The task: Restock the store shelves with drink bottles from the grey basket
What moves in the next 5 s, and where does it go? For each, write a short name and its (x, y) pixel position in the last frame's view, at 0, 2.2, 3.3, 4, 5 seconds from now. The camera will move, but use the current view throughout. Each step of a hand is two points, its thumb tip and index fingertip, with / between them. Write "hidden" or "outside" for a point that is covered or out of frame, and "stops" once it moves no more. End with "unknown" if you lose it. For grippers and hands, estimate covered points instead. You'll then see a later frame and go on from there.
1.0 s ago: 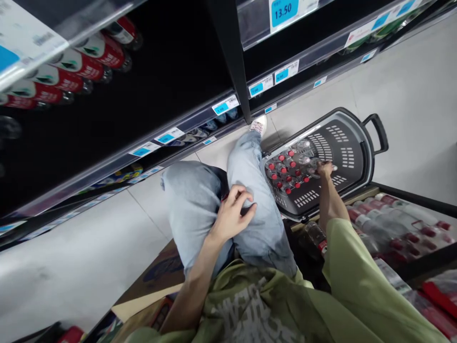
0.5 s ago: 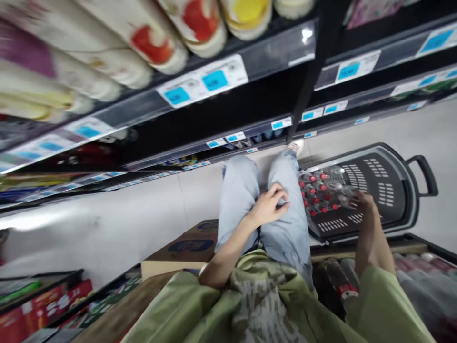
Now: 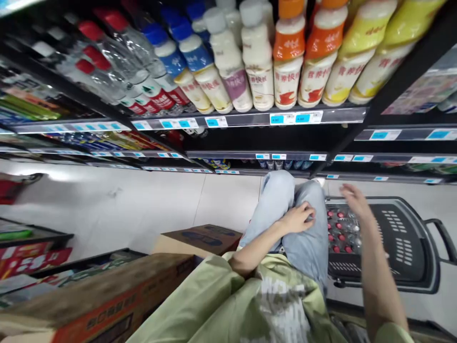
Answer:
clear bottle with white and red illustrated label: hidden (206, 137) (304, 210) (304, 200) (303, 210)
left hand: (314, 223)/(314, 218) (216, 137)/(213, 135) (328, 187)/(313, 189) (310, 178)/(313, 178) (309, 188)/(310, 185)
right hand: (326, 188)/(327, 185) (305, 188)/(303, 183) (286, 229)/(290, 211) unknown

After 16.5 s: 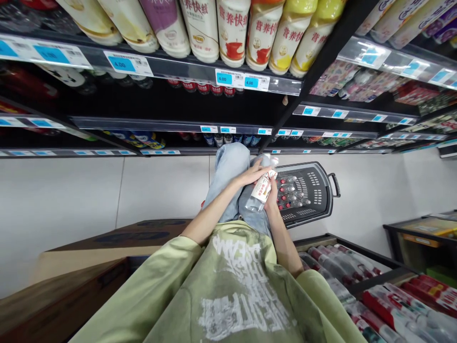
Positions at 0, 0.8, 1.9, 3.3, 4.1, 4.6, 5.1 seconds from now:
clear bottle with white and red illustrated label: (261, 188) (273, 188) (280, 199) (315, 198) (298, 185) (299, 191) (300, 197)
left hand: (271, 168)/(265, 158) (263, 198)/(274, 180) (267, 202)/(275, 194) (266, 189)/(270, 189) (270, 183)/(270, 186) stops

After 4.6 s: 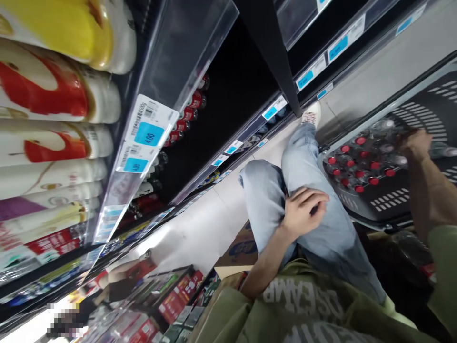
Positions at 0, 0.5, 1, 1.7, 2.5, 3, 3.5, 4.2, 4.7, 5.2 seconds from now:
clear bottle with white and red illustrated label: (409, 142) (415, 149) (423, 160) stops
clear bottle with white, yellow and black label: hidden hidden hidden hidden hidden hidden (145, 203) (169, 207) (215, 207) (285, 207)
left hand: (323, 202)/(332, 204) (324, 201)/(332, 205) (328, 211)/(329, 213) (266, 221)/(268, 232) unknown

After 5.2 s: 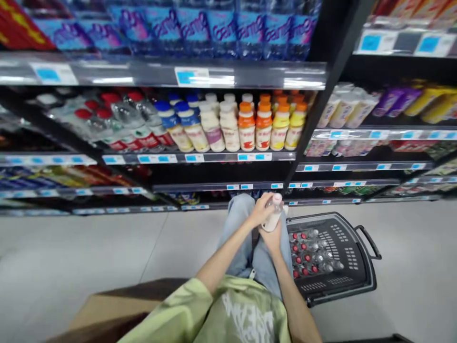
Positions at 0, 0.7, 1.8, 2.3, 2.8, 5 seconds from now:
clear bottle with white, yellow and black label: (272, 213) (256, 213) (257, 215) stops
left hand: (274, 209)/(278, 204) (255, 196)/(256, 196) (253, 195)/(258, 196) (256, 197)/(258, 199) stops
right hand: (259, 226)/(270, 217) (251, 234)/(258, 227) (261, 232)/(251, 232) (252, 230)/(254, 227) (251, 229)/(254, 226) unknown

